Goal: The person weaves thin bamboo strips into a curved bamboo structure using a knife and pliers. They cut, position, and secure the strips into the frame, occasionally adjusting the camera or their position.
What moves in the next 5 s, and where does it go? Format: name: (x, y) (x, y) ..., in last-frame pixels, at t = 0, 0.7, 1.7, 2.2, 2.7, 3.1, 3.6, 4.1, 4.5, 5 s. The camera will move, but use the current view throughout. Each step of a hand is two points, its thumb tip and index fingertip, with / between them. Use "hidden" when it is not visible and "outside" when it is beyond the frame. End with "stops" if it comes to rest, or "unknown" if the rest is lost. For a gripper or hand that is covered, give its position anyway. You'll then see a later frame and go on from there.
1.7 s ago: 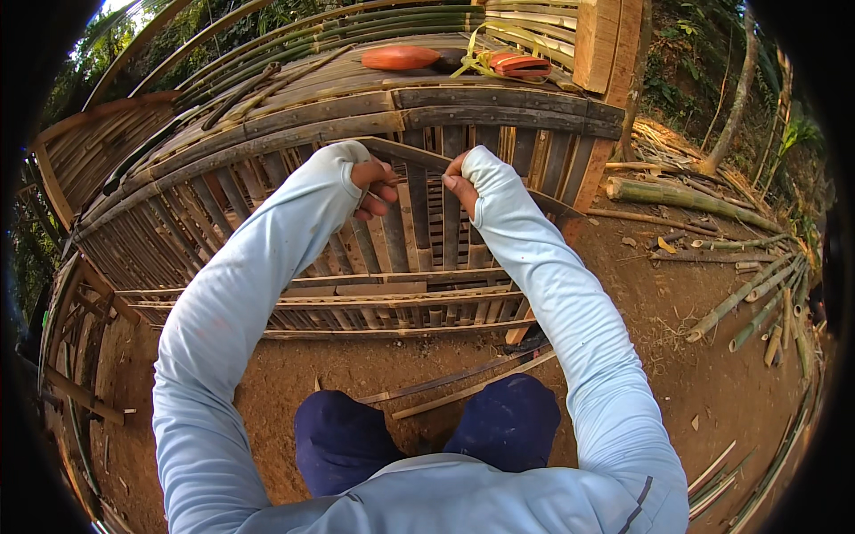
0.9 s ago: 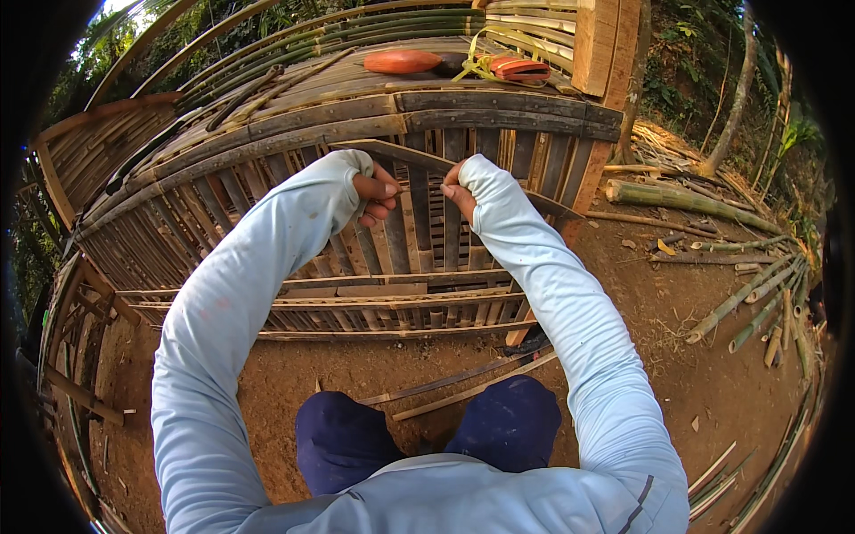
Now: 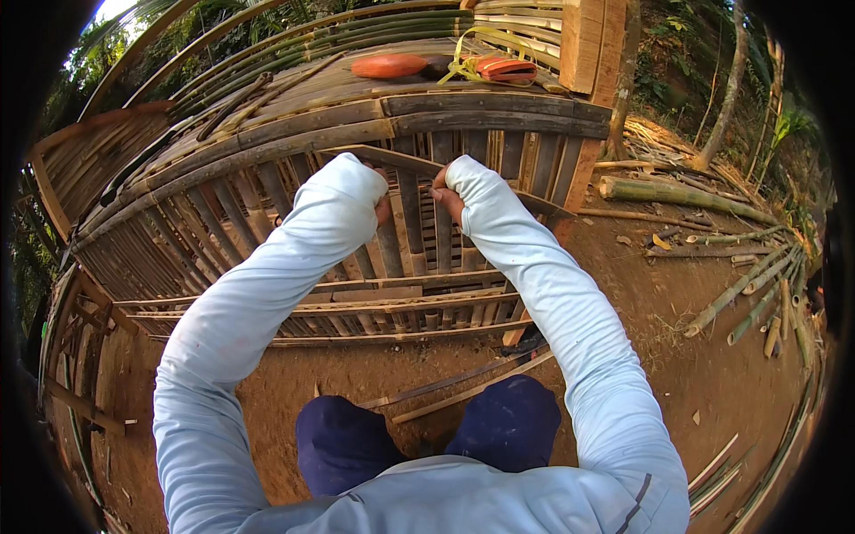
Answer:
left hand: (363, 218)/(364, 210) (355, 196)/(354, 202) (356, 193)/(353, 199) (344, 214)/(342, 207) (381, 205)/(363, 199) (422, 167)/(393, 175) (426, 166)/(399, 175) stops
right hand: (434, 193)/(436, 189) (402, 193)/(400, 188) (400, 193)/(398, 188) (403, 197)/(397, 192) (431, 182)/(437, 180) (444, 171)/(451, 173) (471, 159)/(479, 158) (493, 165)/(482, 158) (487, 180)/(475, 172) (495, 185)/(474, 162)

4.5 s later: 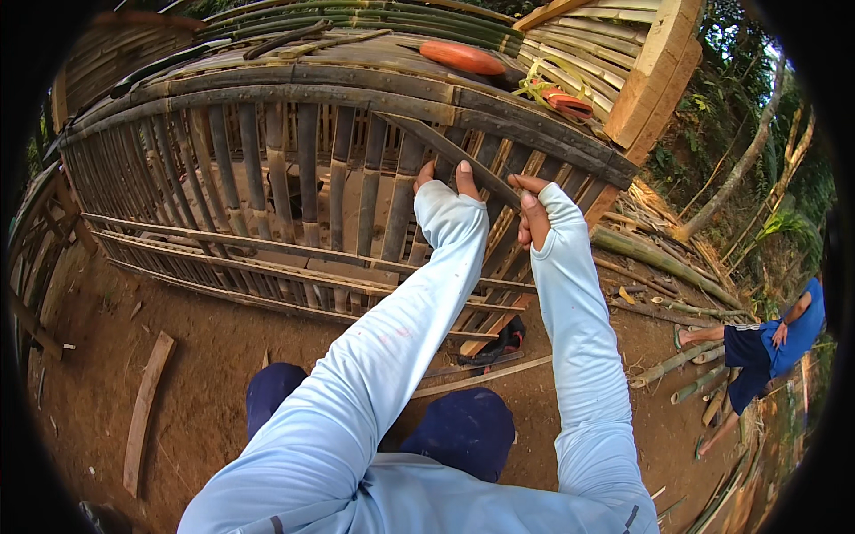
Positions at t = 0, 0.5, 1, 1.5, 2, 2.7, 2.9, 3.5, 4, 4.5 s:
thin tie wire: hidden hidden hidden hidden (488, 261) (468, 298) (471, 293) (501, 227) hidden hidden
right hand: (525, 195)/(512, 184) (531, 202)/(517, 175) (530, 195)/(510, 182) (507, 175)/(504, 156) (496, 249)/(498, 242) (475, 291)/(477, 283) (473, 300)/(474, 294) (506, 231)/(507, 221) (497, 207)/(493, 193) (514, 191)/(508, 183)

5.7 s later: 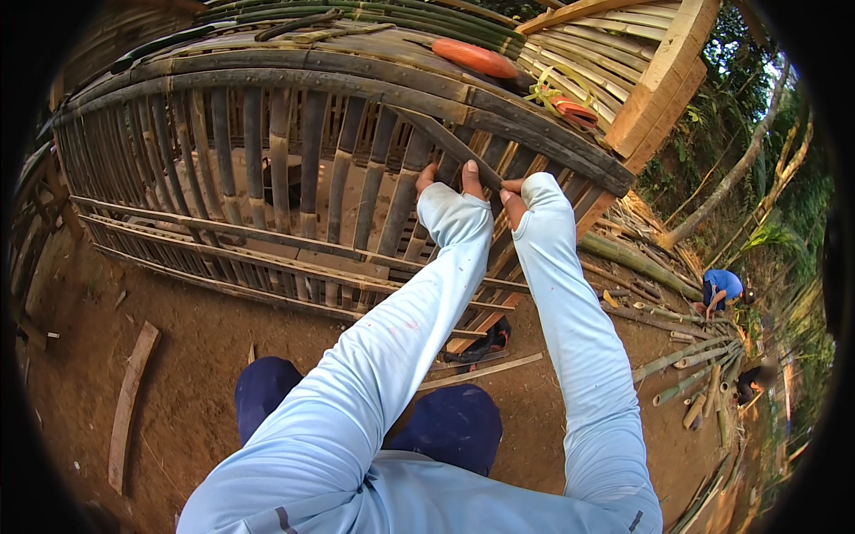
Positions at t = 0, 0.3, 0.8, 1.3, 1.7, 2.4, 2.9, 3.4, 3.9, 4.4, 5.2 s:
left hand: (470, 164)/(431, 168) (469, 164)/(427, 159) (471, 163)/(437, 151) (473, 166)/(432, 162) (472, 165)/(432, 159) (473, 166)/(428, 158) (479, 166)/(448, 157) (466, 160)/(442, 156) (472, 157)/(441, 152) (496, 160)/(465, 156) (476, 167)/(444, 155)
right hand: (505, 193)/(504, 187) (511, 186)/(508, 179) (507, 178)/(502, 168) (494, 161)/(493, 155) (485, 159)/(484, 153) (489, 168)/(492, 166) (459, 166)/(473, 140) (471, 156)/(481, 156) (473, 150)/(485, 154) (488, 164)/(502, 161) (463, 180)/(474, 178)

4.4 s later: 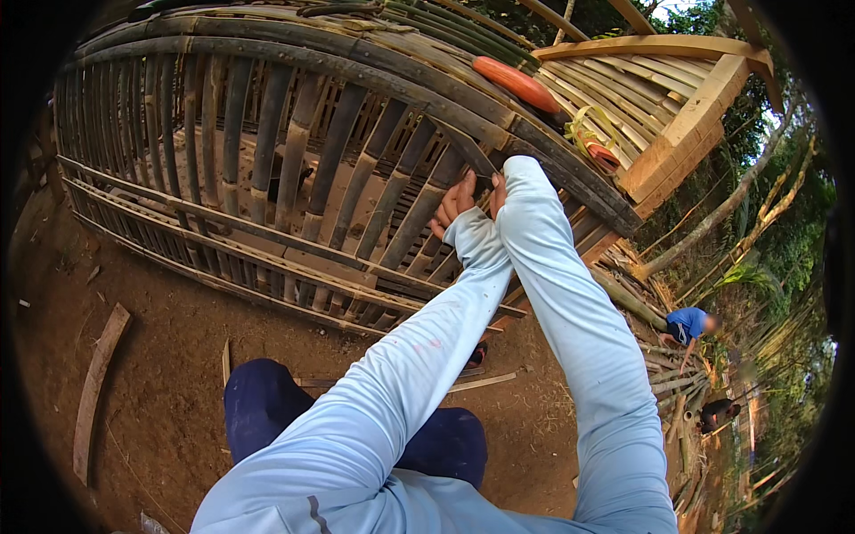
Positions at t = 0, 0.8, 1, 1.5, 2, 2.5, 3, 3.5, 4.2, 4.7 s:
thin tie wire: hidden (468, 239) (464, 266) (464, 256) (470, 250) (469, 218) (471, 182) (467, 175) (471, 162) (484, 168)
left hand: (503, 182)/(473, 174) (482, 186)/(453, 170) (482, 186)/(455, 169) (481, 183)/(453, 170) (476, 179)/(453, 170) (469, 211)/(452, 178) (460, 188)/(463, 186) (445, 177)/(451, 174) (429, 150)/(433, 140) (528, 143)/(527, 101)
right hand: (484, 181)/(498, 180) (475, 200)/(484, 199) (473, 198)/(483, 193) (464, 188)/(476, 168) (472, 174)/(475, 178) (479, 173)/(479, 173) (472, 171)/(476, 177) (472, 173)/(477, 177) (468, 174)/(475, 177) (452, 172)/(453, 171)

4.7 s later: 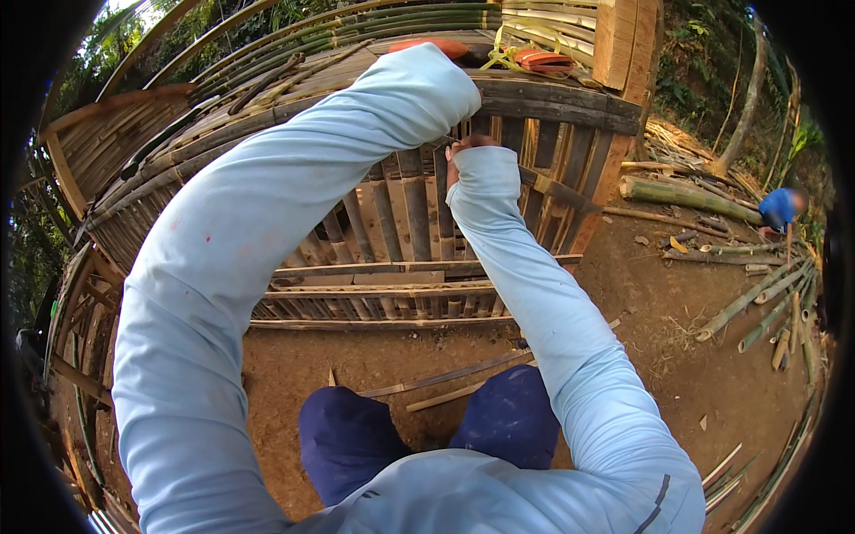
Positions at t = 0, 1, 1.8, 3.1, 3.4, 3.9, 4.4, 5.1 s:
long-handled metal pliers: (266, 83) (266, 83) (266, 83) (266, 83) (274, 69) (254, 44) (374, 264) (530, 327)
thin tie wire: (453, 139) hidden (435, 144) stops
left hand: (466, 96)/(451, 57) (405, 182)/(404, 187) (418, 134)/(422, 144) (357, 132)/(356, 142) (274, 65)/(262, 64) (248, 72)/(245, 62) (399, 300)/(391, 266) (513, 306)/(501, 277)
right hand: (447, 152)/(448, 151) (454, 132)/(456, 150) (500, 174)/(515, 153) (512, 203)/(527, 173) (476, 336)/(486, 310) (496, 394)/(502, 377) (468, 381)/(483, 349) (513, 374)/(523, 363)

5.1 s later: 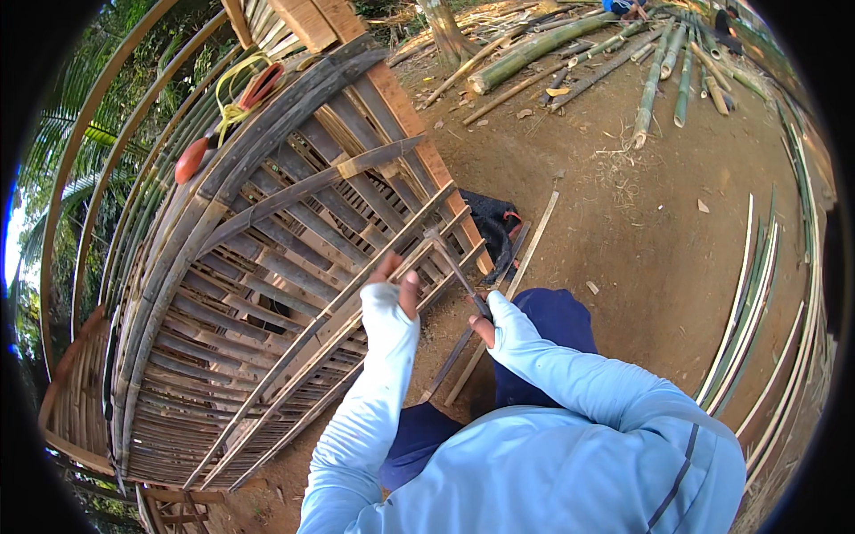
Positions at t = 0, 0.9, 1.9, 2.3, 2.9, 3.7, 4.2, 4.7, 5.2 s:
long-handled metal pliers: (458, 274) (456, 322) (410, 314) (332, 211) (248, 192) (253, 206) (242, 222) (248, 204) (337, 140)
thin tie wire: (251, 216) (251, 216) (251, 216) (251, 216) (251, 216) (247, 223) (246, 224) (258, 210) (298, 164)
left hand: (414, 276)/(391, 260) (320, 193)/(321, 202) (382, 291)/(393, 283) (300, 250)/(281, 246) (290, 192)/(268, 215) stops
right hand: (474, 323)/(476, 307) (486, 345)/(472, 326) (433, 373)/(428, 344) (380, 217)/(385, 195) (259, 176)/(255, 110) (281, 161)/(290, 154) (264, 200)/(268, 183) (251, 160)/(251, 149) (418, 123)/(413, 114)

